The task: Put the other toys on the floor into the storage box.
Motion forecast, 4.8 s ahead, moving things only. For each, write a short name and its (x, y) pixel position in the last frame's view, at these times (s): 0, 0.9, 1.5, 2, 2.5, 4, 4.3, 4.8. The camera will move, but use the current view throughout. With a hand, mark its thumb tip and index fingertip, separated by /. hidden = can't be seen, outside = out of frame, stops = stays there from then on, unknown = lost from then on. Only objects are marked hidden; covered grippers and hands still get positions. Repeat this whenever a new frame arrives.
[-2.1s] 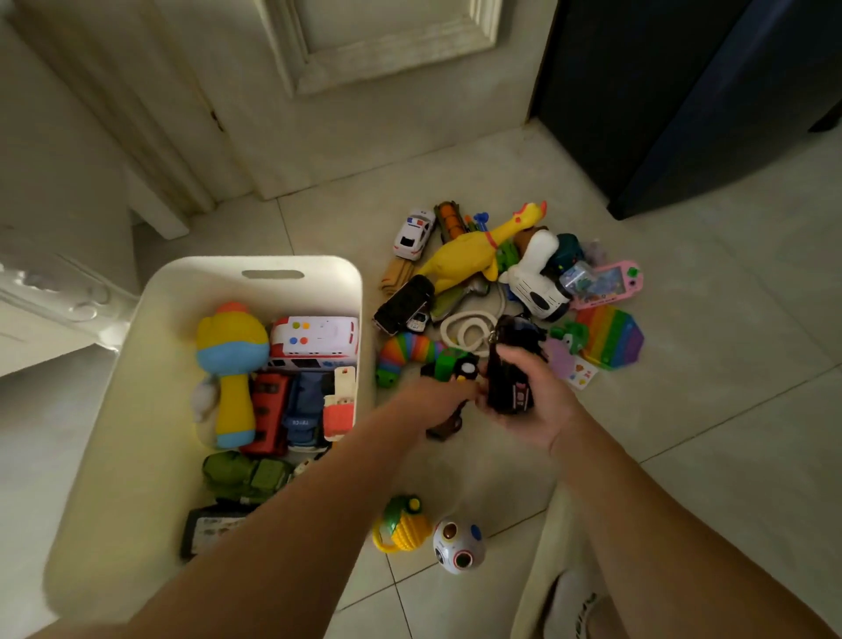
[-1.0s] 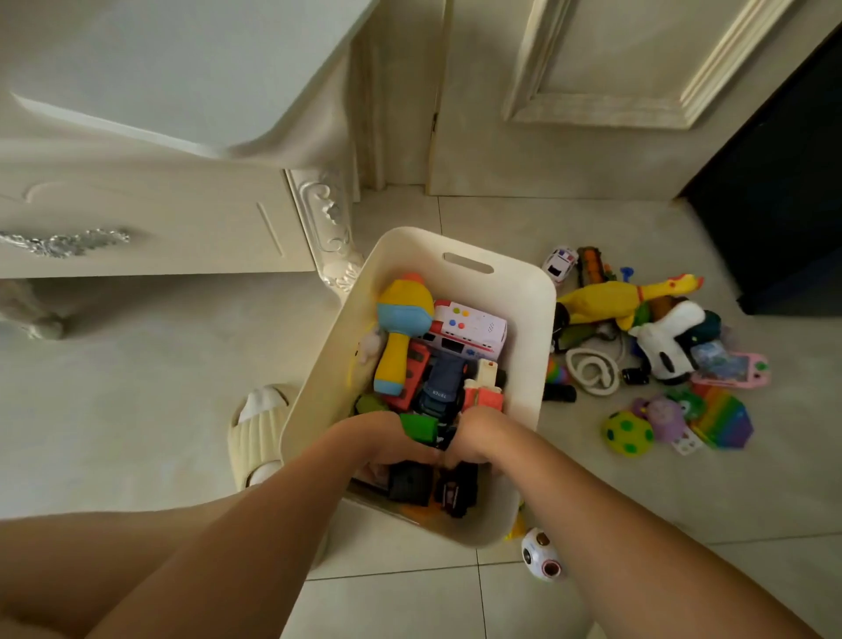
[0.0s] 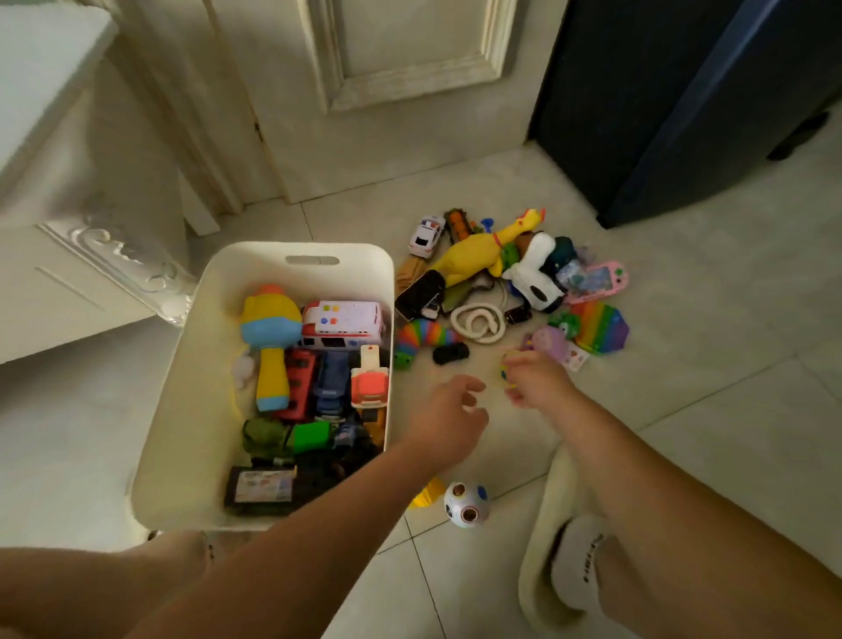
yellow spotted soccer ball: (513, 370) (520, 379) (489, 334) (334, 240) (331, 354) (328, 360) stops
white puzzle ball: (466, 503) (470, 507) (504, 404) (348, 308) (328, 398) (307, 401) stops
yellow and green rattle ball: (428, 493) (407, 485) (376, 441) (333, 380) (244, 470) (258, 451) stops
purple plush toy: (550, 344) (550, 344) (550, 344) (550, 344) (550, 344) (540, 347) (539, 350) (495, 335)
left hand: (481, 415)/(483, 392) (493, 533)/(466, 486) (532, 433)/(501, 387) (374, 326)/(356, 305) (268, 429)/(247, 414) (498, 362)/(503, 339) (499, 358)/(491, 336) (512, 337)/(512, 317)
right hand: (510, 375)/(503, 365) (504, 385)/(528, 370) (500, 316)/(480, 327) (336, 226)/(325, 236) (321, 333)/(347, 338) (523, 353)/(544, 330) (531, 341)/(542, 341) (541, 286)/(554, 283)

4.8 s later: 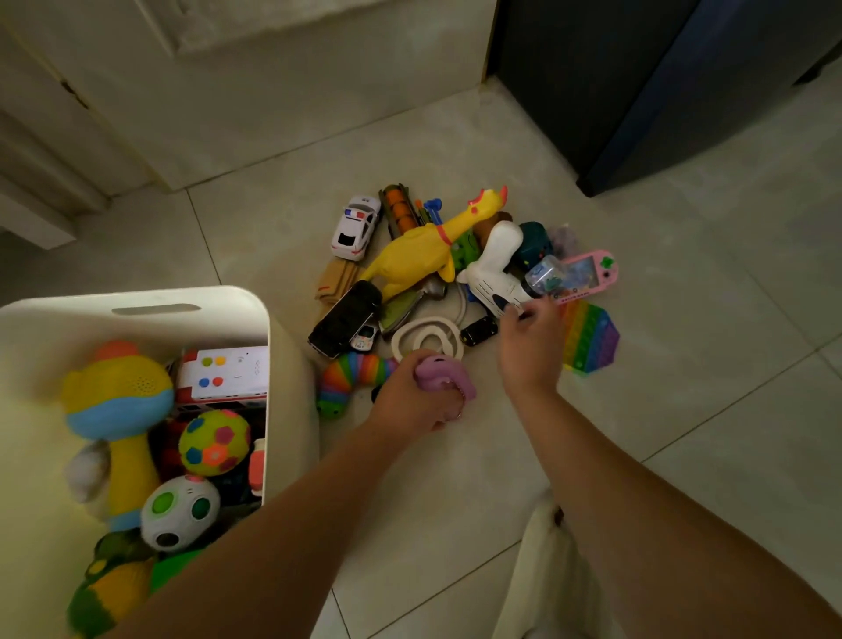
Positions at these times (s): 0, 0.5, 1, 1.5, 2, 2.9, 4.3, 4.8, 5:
purple plush toy: (445, 381) (439, 399) (279, 417) outside outside (220, 517) hidden hidden hidden
white and black bubble gun: (496, 273) (486, 290) (421, 292) (14, 550) outside outside stops
small green animal toy: (540, 343) (540, 343) (540, 343) (540, 343) (540, 343) (540, 343) (548, 322) (541, 324) (538, 325)
pink handheld water game: (579, 275) (579, 275) (579, 275) (579, 275) (579, 275) (579, 275) (579, 275) (570, 284) (584, 299)
left hand: (464, 394)/(463, 367) (466, 415)/(474, 390) (249, 451)/(256, 409) outside outside (160, 551)/(178, 514) (498, 323)/(467, 278) (513, 295)/(474, 297) (506, 296)/(474, 298)
right hand: (505, 304)/(524, 296) (514, 305)/(529, 291) (476, 304)/(464, 308) (120, 507)/(107, 530) outside (204, 550)/(211, 555) (538, 320)/(548, 306) (536, 308)/(547, 271) (542, 309)/(562, 283)

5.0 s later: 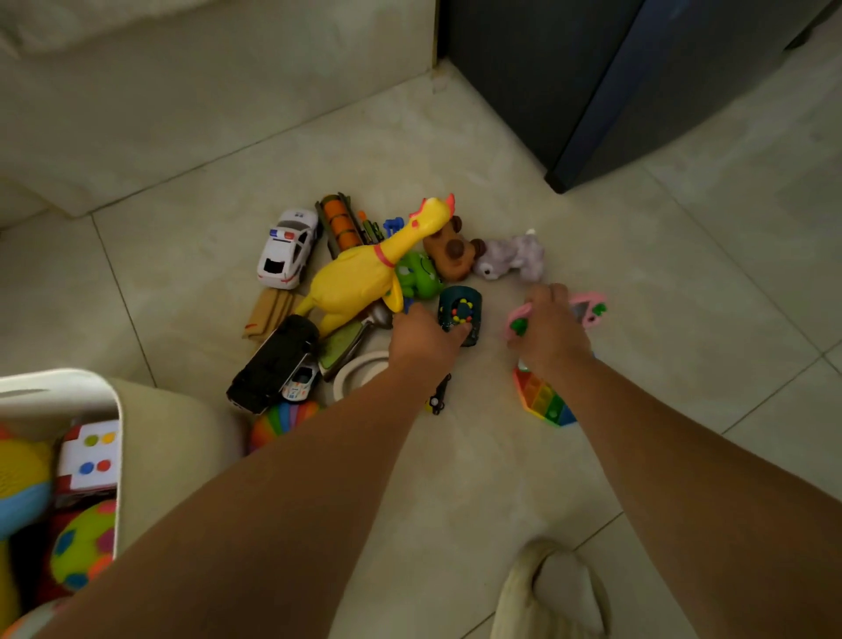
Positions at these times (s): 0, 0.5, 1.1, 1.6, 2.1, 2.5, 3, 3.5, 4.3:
small green animal toy: (503, 353) (493, 356) (516, 357) (545, 404) (423, 486) hidden outside (21, 528) hidden
pink handheld water game: (556, 316) (480, 332) (485, 342) (494, 385) (349, 424) outside outside (73, 468) (44, 426)
dark teal bead puzzle cube: (459, 314) (465, 307) (482, 301) (483, 330) (303, 339) outside outside outside outside
green frog drum toy: (417, 275) (417, 280) (418, 283) (427, 303) (196, 278) outside outside outside outside
yellow rubber chicken: (355, 279) (355, 279) (357, 272) (367, 266) (216, 202) (205, 251) (195, 296) stops
left hand: (464, 322)/(429, 325) (448, 336)/(436, 320) (443, 314)/(460, 329) (418, 361)/(440, 344) (205, 401)/(263, 350) outside outside outside outside
right hand: (508, 333)/(530, 300) (459, 332)/(484, 275) (482, 336)/(489, 285) (500, 384)/(503, 319) (323, 445)/(338, 301) unknown

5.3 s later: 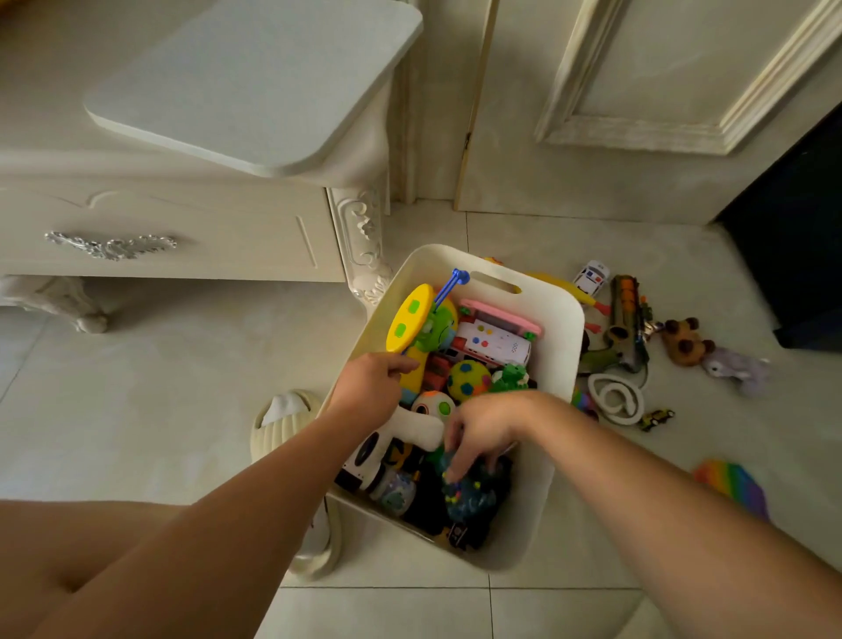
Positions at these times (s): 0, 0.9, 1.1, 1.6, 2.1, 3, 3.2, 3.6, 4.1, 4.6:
dark teal bead puzzle cube: (466, 485) (444, 497) stops
green frog drum toy: (430, 325) (495, 346) (501, 365) (500, 372) (492, 377) stops
white toy ambulance with black underside: (582, 346) (582, 346) (582, 346) (582, 346) (581, 347) (578, 348) (592, 349) (696, 305) (501, 329) (457, 358)
orange, green and silver toy gun: (628, 320) (628, 320) (628, 320) (628, 320) (628, 320) (630, 317) (641, 317) (720, 290) (636, 257) (530, 313)
left hand: (388, 370)/(415, 360) (410, 393)/(416, 382) (416, 386)/(419, 367) (489, 390)/(496, 353) (634, 362)/(662, 347) (567, 355)/(554, 336) (588, 367)/(571, 350) (714, 323)/(681, 294) (509, 300)/(511, 317) (443, 343)/(452, 356)
right hand: (447, 478)/(451, 458) (500, 356)/(502, 335) (524, 358)/(539, 316) (530, 379)/(523, 373) (692, 388)/(695, 359) (613, 339)/(626, 352) (634, 336)/(647, 343) (715, 332)/(735, 324) (627, 316)/(645, 296) (534, 359)/(558, 337)

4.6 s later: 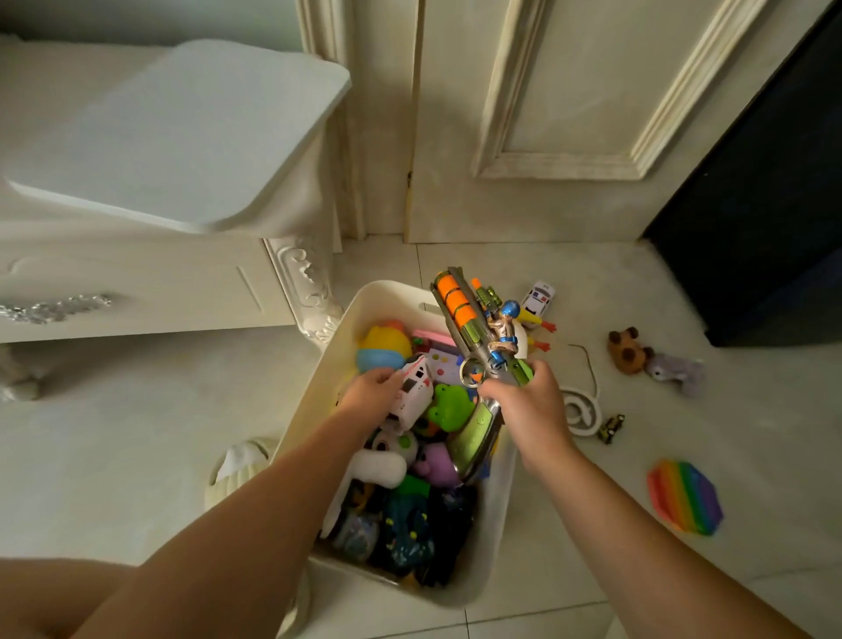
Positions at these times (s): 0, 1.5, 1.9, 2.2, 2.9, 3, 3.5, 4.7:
orange, green and silver toy gun: (475, 340) (434, 346) (436, 344) (455, 351) stops
pale lilac plush rabbit: (675, 370) (675, 370) (675, 370) (675, 370) (659, 366) (665, 370) (607, 363) (504, 295)
brown capybara plush: (628, 350) (628, 350) (628, 350) (628, 350) (628, 350) (628, 350) (630, 339) (526, 321)
left hand: (396, 376)/(407, 388) (356, 429)/(367, 389) (418, 370)/(433, 343) (573, 382)/(600, 367) (599, 379)/(601, 357) (610, 374)/(607, 353) (620, 346)/(612, 364) (511, 264)/(521, 277)
right hand: (480, 385)/(502, 361) (475, 380)/(463, 341) (495, 347)/(493, 312) (632, 373)/(631, 346) (657, 382)/(663, 354) (659, 375)/(676, 362) (631, 336)/(633, 330) (526, 290)/(504, 293)

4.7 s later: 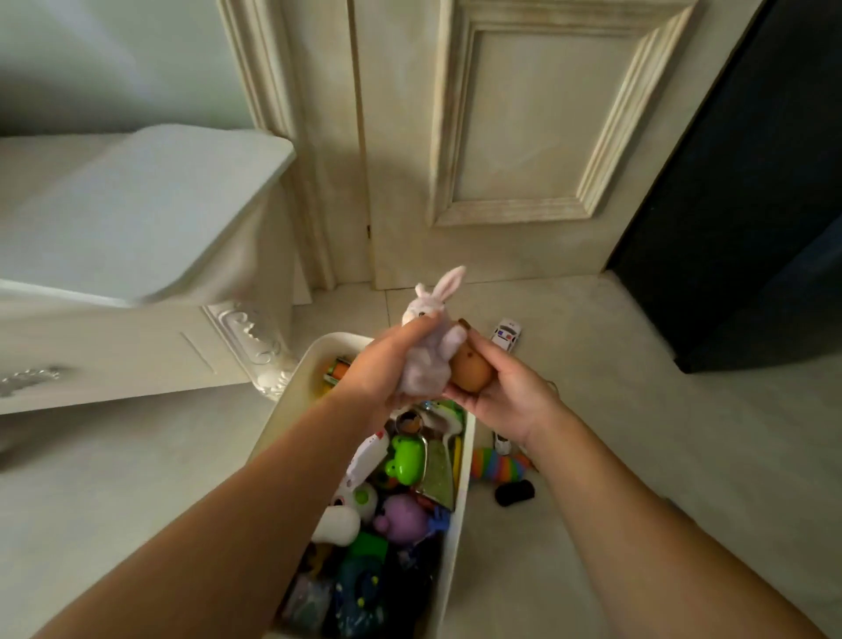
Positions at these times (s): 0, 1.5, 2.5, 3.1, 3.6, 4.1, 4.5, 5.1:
pale lilac plush rabbit: (429, 345) (387, 495) (391, 507) stops
brown capybara plush: (470, 365) (293, 452) (302, 460) stops
rainbow octagon pop-it: (662, 531) (662, 531) (662, 531) (665, 531) (600, 487) (506, 542) (505, 518) (523, 519)
small black toy car: (514, 493) (514, 493) (514, 493) (514, 493) (515, 492) (515, 490) (539, 489) (563, 493)
left hand: (432, 316)/(448, 326) (344, 466)/(348, 462) (459, 411)/(475, 395) (581, 503)/(587, 483) (555, 520)/(562, 448) (503, 521)/(492, 510) (487, 507)/(483, 502) (517, 493)/(509, 484)
right hand: (458, 337)/(442, 340) (347, 485)/(364, 465) (492, 428)/(479, 402) (629, 548)/(656, 540) (592, 485)/(603, 504) (521, 487)/(536, 474) (552, 479)/(556, 478) (578, 485)/(576, 480)

